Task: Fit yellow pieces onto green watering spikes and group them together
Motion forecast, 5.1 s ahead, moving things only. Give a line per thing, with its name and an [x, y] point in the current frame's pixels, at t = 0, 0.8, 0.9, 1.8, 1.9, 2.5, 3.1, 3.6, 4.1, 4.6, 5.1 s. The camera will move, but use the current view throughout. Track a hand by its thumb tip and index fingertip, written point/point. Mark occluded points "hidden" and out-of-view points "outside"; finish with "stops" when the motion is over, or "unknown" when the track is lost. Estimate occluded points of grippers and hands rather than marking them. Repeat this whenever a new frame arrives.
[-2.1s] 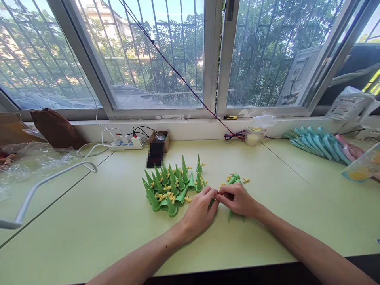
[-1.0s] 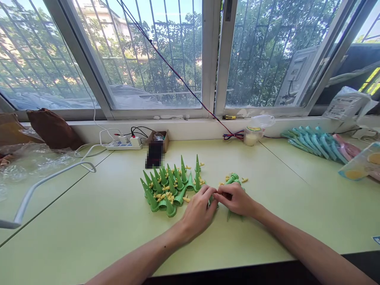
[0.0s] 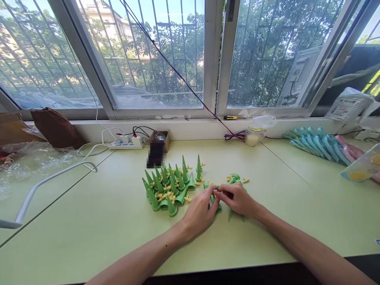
green watering spike: [214, 202] [213, 201] [212, 199] hidden hidden [206, 190] [200, 188] [200, 188] [200, 188] hidden hidden
green watering spike: hidden hidden hidden hidden hidden hidden [229, 184] [230, 185] [218, 187] [210, 187] [208, 191]
small yellow valve piece: [216, 191] [214, 192] [214, 192] [209, 190] [209, 190] [201, 189] [197, 182] [197, 182] [197, 182] hidden hidden
left hand: [217, 198]/[220, 193] [215, 194]/[217, 192] [216, 194]/[217, 192] [217, 205]/[219, 212] [216, 203]/[217, 210] [213, 200]/[213, 208] [210, 197]/[211, 197] [218, 205]/[220, 212] [220, 196]/[221, 186] [210, 185]/[211, 187] [209, 182]/[211, 188]
right hand: [216, 193]/[220, 201] [223, 180]/[224, 187] [225, 177]/[226, 184] [221, 187]/[212, 182] [221, 188]/[211, 183] [221, 187]/[213, 180] [234, 171]/[230, 169] [235, 174]/[231, 172] [227, 177]/[224, 177] [225, 178]/[222, 178] [222, 186]/[217, 184]

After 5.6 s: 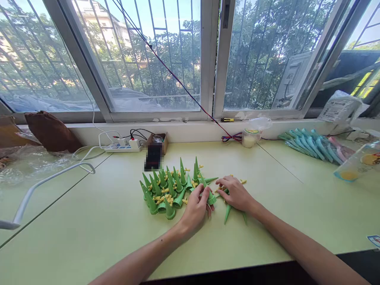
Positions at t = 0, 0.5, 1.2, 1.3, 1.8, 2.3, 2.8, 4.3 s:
small yellow valve piece: hidden [218, 187] [212, 190] [211, 190] [212, 190] [210, 193] [211, 195] [213, 194]
left hand: [213, 186]/[209, 196] [211, 184]/[209, 190] [211, 184]/[211, 190] [211, 184]/[211, 190] [212, 186]/[211, 192] [211, 185]/[209, 193] [212, 190]/[211, 191] [211, 189]/[212, 185]
right hand: [219, 190]/[216, 187] [217, 186]/[217, 188] [216, 191]/[211, 191] [217, 190]/[211, 191] [217, 190]/[212, 192] [215, 194]/[211, 197] [214, 195]/[215, 201] [214, 195]/[215, 197]

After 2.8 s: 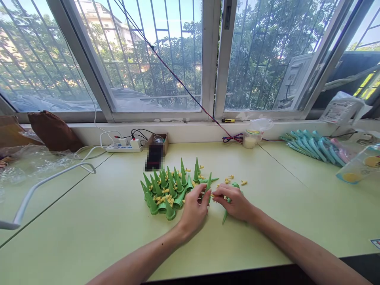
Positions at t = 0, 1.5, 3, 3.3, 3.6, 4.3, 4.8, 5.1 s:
green watering spike: [208, 189] [208, 187] [215, 192] stops
left hand: [213, 191]/[212, 191] [212, 190]/[213, 185] [212, 206]/[218, 192] [211, 206]/[217, 195] [212, 204]/[218, 197] stops
right hand: [215, 196]/[216, 201] [215, 196]/[216, 198] [214, 200]/[225, 210] [214, 201]/[222, 211] [214, 199]/[223, 210] [213, 198]/[225, 209] stops

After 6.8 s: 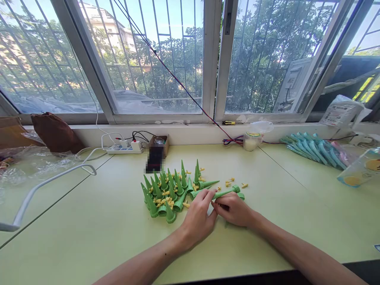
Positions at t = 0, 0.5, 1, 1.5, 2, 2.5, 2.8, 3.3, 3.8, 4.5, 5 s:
green watering spike: [219, 195] [218, 194] [215, 190] [213, 190] [213, 189] [212, 192] [213, 194] stops
left hand: [212, 208]/[220, 193] [211, 207]/[219, 191] [215, 203]/[218, 185] [215, 198]/[217, 185] [215, 199]/[217, 184] [216, 201]/[215, 198] [215, 202]/[217, 193] [214, 201]/[220, 192] [214, 202]/[218, 196] [214, 203]/[214, 205] [214, 202]/[214, 206]
right hand: [215, 204]/[226, 213] [214, 203]/[226, 211] [215, 197]/[225, 208] [217, 191]/[224, 202] [219, 190]/[220, 199] [218, 190]/[219, 198] [219, 190]/[224, 201] stops

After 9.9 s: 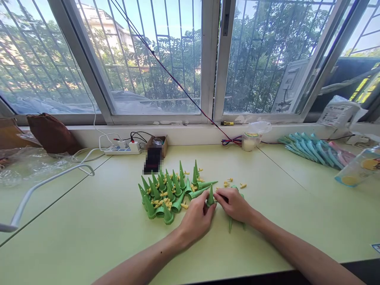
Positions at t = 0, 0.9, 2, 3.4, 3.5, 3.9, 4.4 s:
green watering spike: [210, 197] [211, 198] [213, 201] [213, 204] [212, 201] [211, 201] [206, 195]
left hand: [214, 204]/[211, 207] [216, 201]/[213, 207] [220, 206]/[213, 209] [221, 209]/[212, 213] [224, 207]/[214, 211] [223, 203]/[213, 207] [214, 197]/[209, 201]
right hand: [215, 194]/[225, 203] [215, 194]/[224, 203] [216, 196]/[223, 206] [216, 197]/[226, 207] [215, 197]/[225, 207] [216, 196]/[225, 207] [219, 186]/[216, 190]

